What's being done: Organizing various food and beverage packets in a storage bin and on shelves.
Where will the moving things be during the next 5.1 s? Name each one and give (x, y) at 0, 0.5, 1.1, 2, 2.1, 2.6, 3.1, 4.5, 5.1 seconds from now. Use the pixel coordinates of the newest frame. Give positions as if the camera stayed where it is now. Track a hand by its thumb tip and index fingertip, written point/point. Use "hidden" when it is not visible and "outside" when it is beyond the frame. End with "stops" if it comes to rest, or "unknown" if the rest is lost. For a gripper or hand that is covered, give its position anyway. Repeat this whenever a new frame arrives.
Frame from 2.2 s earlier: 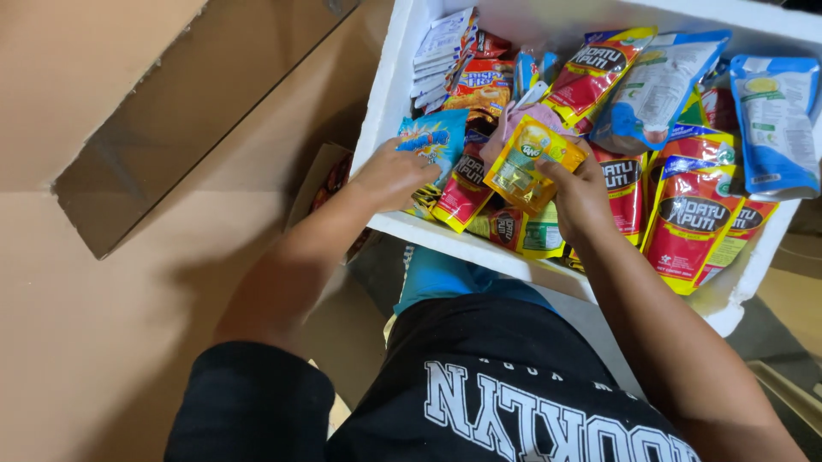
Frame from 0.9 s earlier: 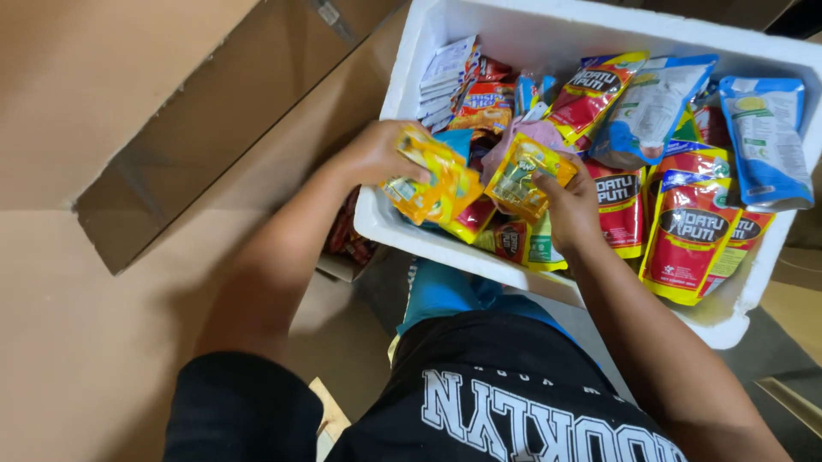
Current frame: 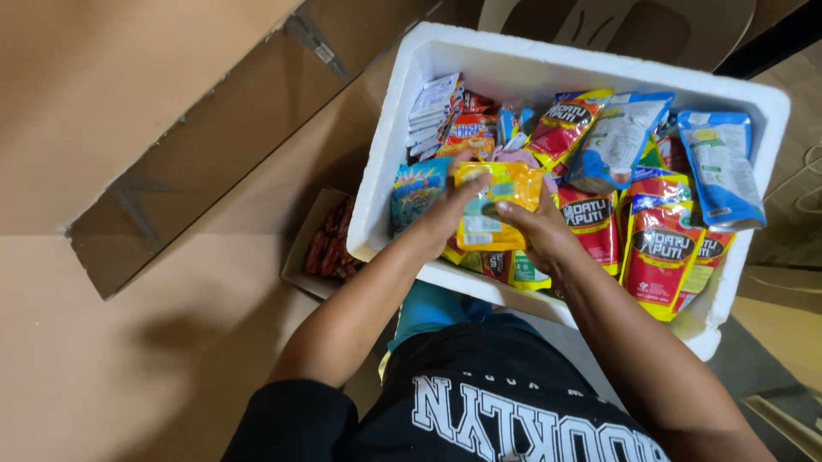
stack of yellow Tang sachets: (497, 203) (506, 194) (493, 203) hidden hidden outside outside hidden hidden
pink cloth: (519, 158) (519, 158) (519, 158) (519, 158) (519, 158) (519, 158) (519, 158) (519, 158) (504, 172)
left hand: (483, 176)/(462, 155) (500, 186)/(469, 127) (473, 223)/(465, 158) unknown
right hand: (501, 204)/(510, 168) (498, 214)/(511, 167) (480, 235)/(505, 179) unknown

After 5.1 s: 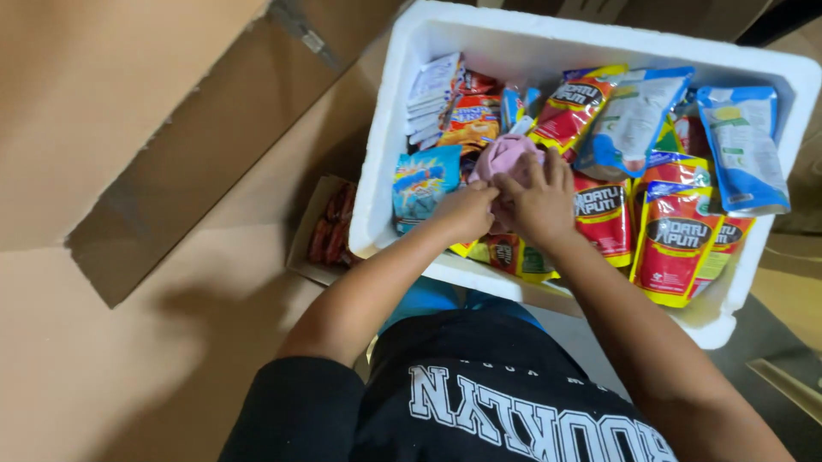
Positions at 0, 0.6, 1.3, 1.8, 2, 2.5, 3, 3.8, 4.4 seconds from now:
stack of blue Nestea sachets: (434, 98) (446, 73) (464, 117) (510, 176) (516, 172) (516, 171) (513, 185) (509, 161) outside
pink cloth: (506, 164) (497, 167) (502, 174) (491, 205) (487, 216) stops
left hand: (495, 211)/(502, 186) (449, 112)/(451, 66) (439, 121)/(439, 91) (502, 177)/(465, 154) (503, 175)/(488, 163) (485, 169)/(486, 159) (509, 188)/(466, 154) (513, 161)/(490, 120) unknown
right hand: (499, 211)/(496, 176) (496, 211)/(483, 172) (505, 168)/(514, 137) (561, 146)/(544, 130) (568, 147)/(569, 127) (501, 192)/(558, 122) (528, 171)/(539, 133) (529, 140)/(505, 141) unknown

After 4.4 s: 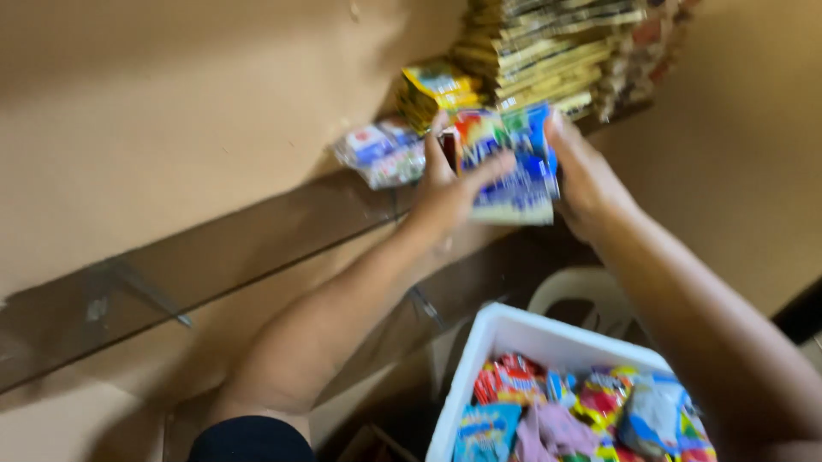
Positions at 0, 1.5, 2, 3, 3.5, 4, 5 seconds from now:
stack of blue Nestea sachets: (505, 164) (435, 47) (434, 41) (429, 49) (439, 49) hidden hidden
pink cloth: (552, 432) (552, 432) (552, 432) (552, 432) (552, 432) (552, 432) (527, 366)
left hand: (511, 163)/(453, 113) (407, 37)/(386, 43) (437, 70)/(395, 55) (471, 121)/(403, 40) (469, 127)/(402, 32) (528, 158)/(527, 94) (510, 426)/(504, 378)
right hand: (551, 126)/(518, 113) (429, 58)/(451, 10) (441, 46)/(448, 13) (432, 55)/(443, 15) (454, 57)/(461, 16) (552, 135)/(545, 103) (522, 406)/(521, 373)

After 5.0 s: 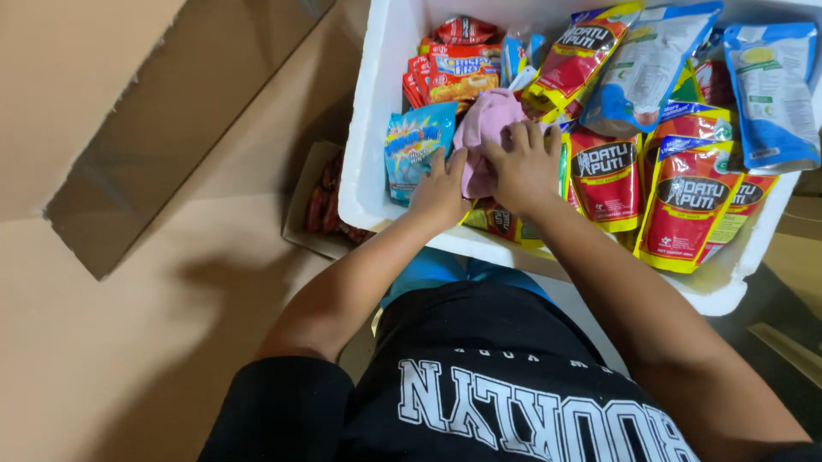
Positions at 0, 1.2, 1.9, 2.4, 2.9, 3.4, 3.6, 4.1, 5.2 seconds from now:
stack of red Crispy Fry packets: (453, 74) (453, 74) (453, 74) (488, 63) (500, 45) outside outside (513, 179) (453, 207)
pink cloth: (489, 132) (568, 159) (575, 168) (588, 158) (596, 156) (594, 153) (540, 153) hidden (504, 245)
small red Datu Puti pouch: hidden (504, 140) (483, 188) stops
left hand: (470, 204)/(461, 150) (484, 156)/(487, 101) (450, 103)/(419, 78) (477, 90)/(419, 97) (485, 92)/(437, 65) (476, 55)/outside (475, 58)/outside (492, 193)/(429, 130) (474, 167)/(468, 143)
right hand: (482, 185)/(480, 146) (579, 172)/(577, 157) (503, 192)/(506, 176) (512, 178)/(509, 151) (512, 179)/(508, 148) (511, 177)/(508, 145) (529, 152)/(543, 103) (527, 200)/(529, 149) (525, 160)/(519, 129)

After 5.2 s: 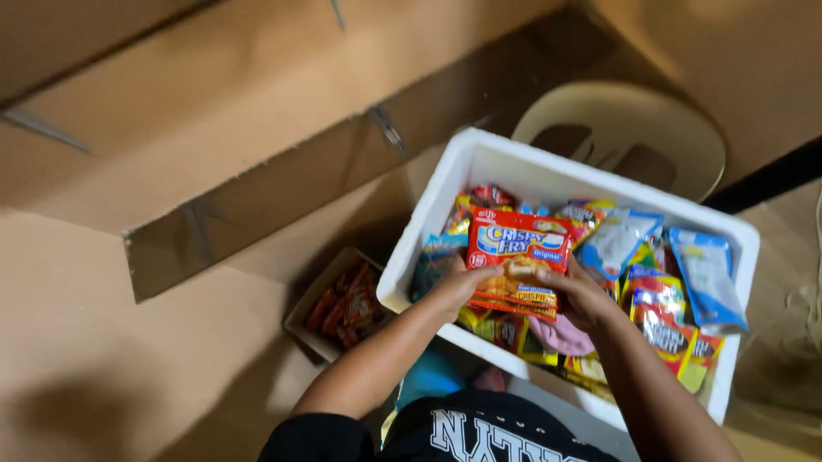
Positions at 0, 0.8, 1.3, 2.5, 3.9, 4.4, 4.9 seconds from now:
stack of red Crispy Fry packets: (516, 261) (254, 100) outside outside outside hidden hidden
pink cloth: (561, 334) (561, 334) (561, 334) (561, 334) (561, 334) (561, 334) (531, 289)
left hand: (500, 268)/(496, 251) (345, 116)/(335, 72) outside outside (185, 44)/outside (330, 149)/(313, 108) (508, 305)/(510, 265)
right hand: (543, 269)/(537, 249) (438, 113)/(435, 58) outside outside outside unknown

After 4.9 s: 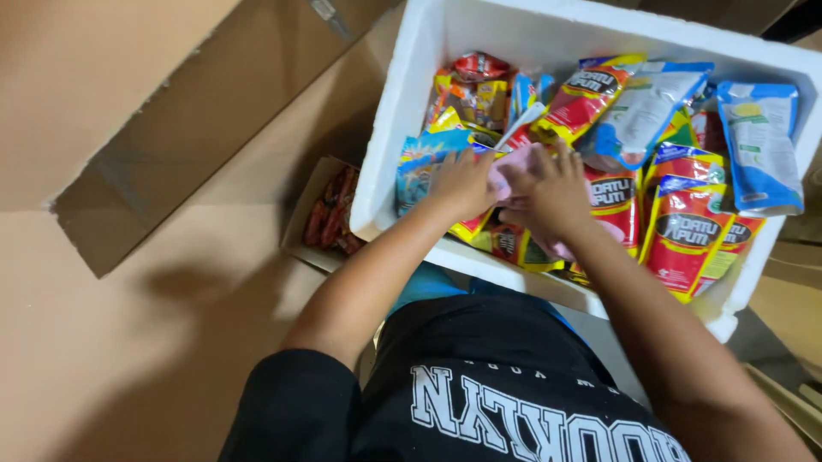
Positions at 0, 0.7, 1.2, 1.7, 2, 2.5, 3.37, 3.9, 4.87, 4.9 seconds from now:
teal mint candy bag: (426, 167) (426, 167) (457, 157) (464, 199) (482, 178) (536, 159) (559, 151) (534, 149) (315, 72) (288, 62)
pink cloth: (516, 175) (559, 224) (601, 203) (600, 201) (559, 234) stops
small red Datu Puti pouch: (473, 221) (488, 182) (489, 159) stops
left hand: (493, 196)/(492, 149) (487, 197)/(480, 162) (441, 161)/(450, 116) (440, 193)/(459, 186) (458, 186)/(473, 158) (507, 159)/(492, 148) (527, 156)/(513, 114) (487, 116)/(491, 105) (297, 139)/(142, 36) (278, 143)/(117, 30)
right hand: (505, 209)/(505, 161) (535, 217)/(540, 194) (538, 210)/(512, 187) (512, 230)/(512, 168) (479, 224)/(486, 153) (540, 181)/(532, 165) (555, 179)/(551, 149) (563, 149)/(548, 138) outside outside

